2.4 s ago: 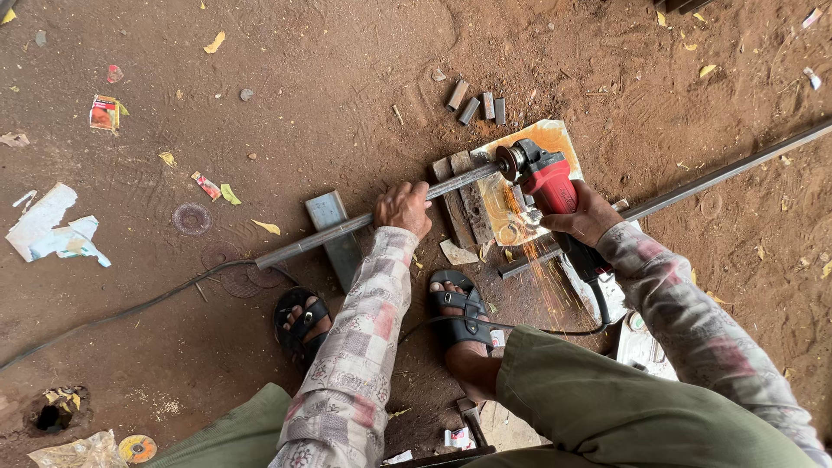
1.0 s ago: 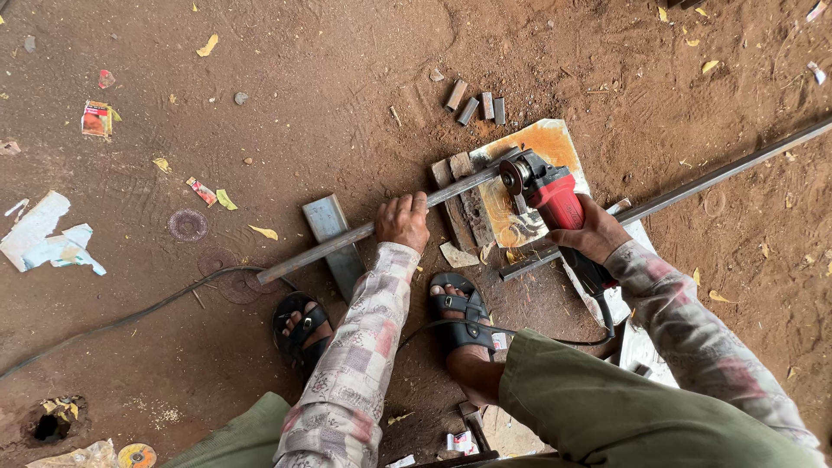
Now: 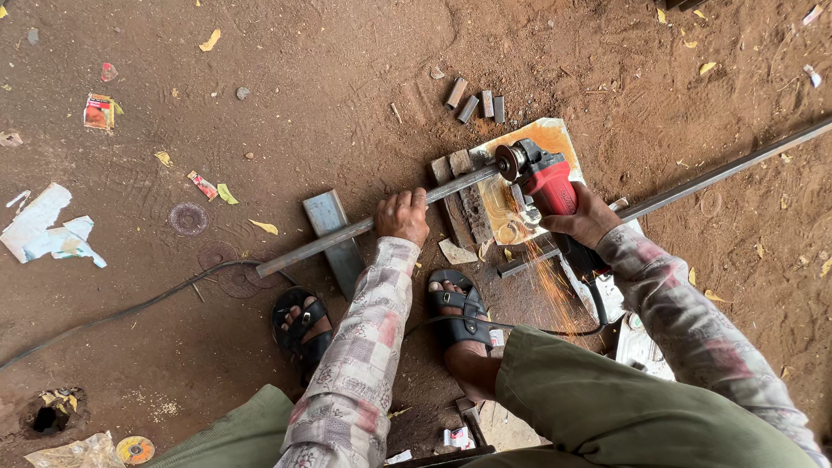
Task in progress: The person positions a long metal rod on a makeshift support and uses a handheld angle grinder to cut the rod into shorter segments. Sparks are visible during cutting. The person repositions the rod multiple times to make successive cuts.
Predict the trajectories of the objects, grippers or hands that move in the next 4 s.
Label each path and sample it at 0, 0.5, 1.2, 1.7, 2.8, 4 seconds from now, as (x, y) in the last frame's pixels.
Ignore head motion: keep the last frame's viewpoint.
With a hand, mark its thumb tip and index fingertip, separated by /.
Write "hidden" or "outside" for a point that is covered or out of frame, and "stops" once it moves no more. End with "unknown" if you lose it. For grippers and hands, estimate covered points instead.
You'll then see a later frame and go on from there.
red and black angle grinder: (554, 196) (557, 201) (555, 196) (552, 193) (563, 213) (559, 203)
right hand: (544, 226)/(559, 195) (545, 229)/(557, 197) (543, 224)/(552, 194) (544, 223)/(557, 194) (550, 242)/(569, 200) (549, 233)/(562, 201)

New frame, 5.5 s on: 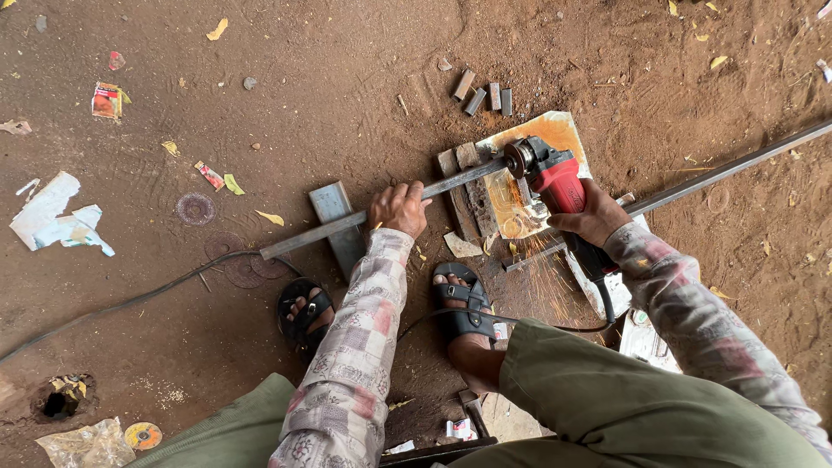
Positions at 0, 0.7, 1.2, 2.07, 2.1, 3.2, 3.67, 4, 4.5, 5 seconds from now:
red and black angle grinder: (562, 194) (578, 210) (571, 215) (565, 207) (565, 208) (563, 203) (562, 203) (564, 201) (580, 207) (609, 205)
square steel rod: (397, 204) (407, 211) (405, 208) (402, 210) (402, 210) (402, 210) (401, 209) (402, 208) (389, 212) (416, 197)
left hand: (419, 198)/(416, 183) (420, 207)/(418, 194) (422, 205)/(417, 191) (422, 206)/(417, 192) (421, 206)/(416, 191) (420, 204)/(416, 192) (419, 203)/(415, 191) (421, 206)/(416, 193) (426, 207)/(418, 201) (435, 197)/(428, 184)
right hand: (551, 223)/(571, 190) (564, 238)/(581, 195) (560, 243)/(576, 204) (555, 237)/(572, 202) (554, 237)/(572, 202) (551, 232)/(568, 196) (552, 232)/(568, 198) (552, 232)/(571, 198) (570, 229)/(578, 197) (597, 228)/(604, 198)

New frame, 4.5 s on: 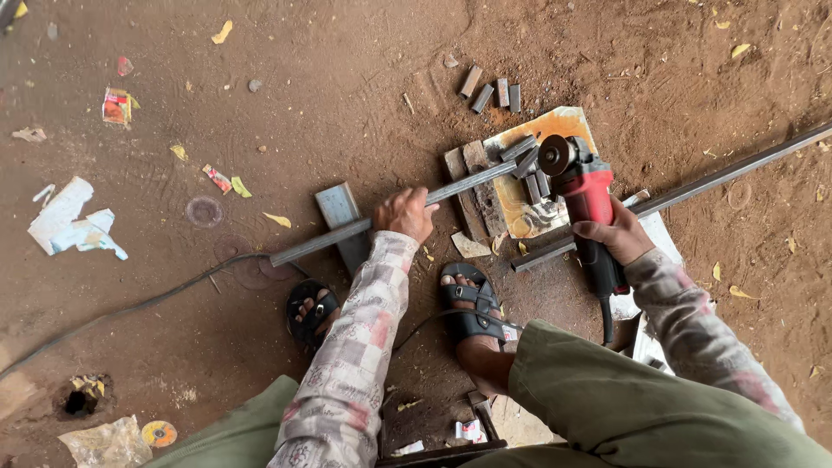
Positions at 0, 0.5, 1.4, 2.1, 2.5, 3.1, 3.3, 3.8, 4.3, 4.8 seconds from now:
red and black angle grinder: (588, 208) (617, 207) (577, 206) (571, 202) (572, 200) (568, 193) stops
square steel rod: (394, 212) (421, 197) (426, 188) (425, 194) stops
left hand: (431, 207)/(423, 201) (440, 197)/(433, 184) (454, 194)/(441, 186) (452, 189)/(444, 176) stops
right hand: (577, 230)/(586, 197) (605, 230)/(612, 199) (564, 238)/(580, 195) (555, 234)/(574, 191) (558, 231)/(575, 188) (554, 221)/(568, 187) (554, 220)/(569, 183) (551, 221)/(567, 186) (553, 225)/(571, 191) (549, 221)/(567, 184)

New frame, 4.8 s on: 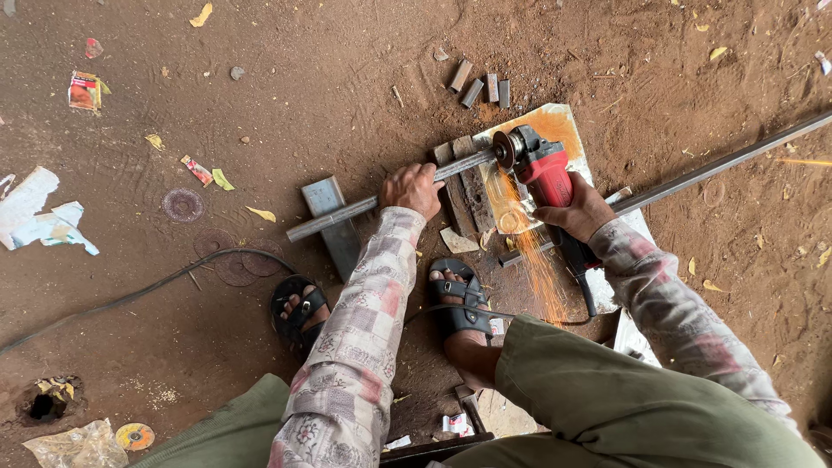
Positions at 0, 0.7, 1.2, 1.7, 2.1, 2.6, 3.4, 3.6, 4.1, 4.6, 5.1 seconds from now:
red and black angle grinder: (550, 187) (549, 189) (571, 212) (560, 213) (558, 212) (557, 206) (552, 193) (552, 193) (555, 198) stops
left hand: (438, 183)/(430, 169) (437, 183)/(428, 170) (428, 193)/(425, 189) (427, 190)/(427, 172) (429, 191)/(427, 174) (424, 189)/(426, 173) (424, 186)/(425, 172) (423, 188)/(425, 172) (421, 193)/(426, 177) (422, 191)/(427, 174) (428, 195)/(428, 177)
right hand: (535, 216)/(552, 180) (534, 218)/(554, 185) (554, 235)/(570, 193) (547, 241)/(562, 199) (545, 239)/(564, 198) (545, 236)/(562, 197) (539, 221)/(558, 185) (538, 221)/(556, 185) (539, 224)/(556, 187) (538, 226)/(553, 198) (542, 223)/(553, 189)

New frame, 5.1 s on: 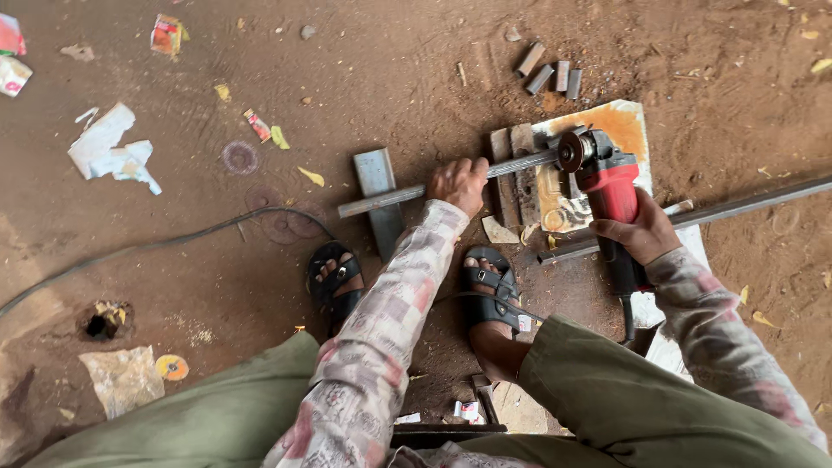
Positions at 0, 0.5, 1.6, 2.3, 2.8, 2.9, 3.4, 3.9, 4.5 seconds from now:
red and black angle grinder: (612, 202) (624, 208) (612, 204) (619, 201) (606, 191) (601, 199) (594, 203) (628, 197) (604, 206)
square steel rod: (464, 181) (459, 167) (461, 176) (466, 175) (462, 168) (458, 175) (443, 174) (448, 158) (452, 164)
left hand: (478, 181)/(481, 162) (475, 176)/(469, 167) (472, 172)/(473, 160) (476, 172)/(477, 159) (459, 176)/(465, 157) (458, 177)/(462, 161) (455, 178)/(458, 159) (456, 160)/(458, 148) (469, 173)/(468, 161)
right hand: (596, 224)/(613, 190) (602, 236)/(624, 195) (593, 231)/(620, 198) (596, 227)/(620, 192) (583, 214)/(600, 203) (580, 220)/(595, 203) (576, 231)/(602, 194) (606, 226)/(631, 189) (586, 236)/(612, 198)

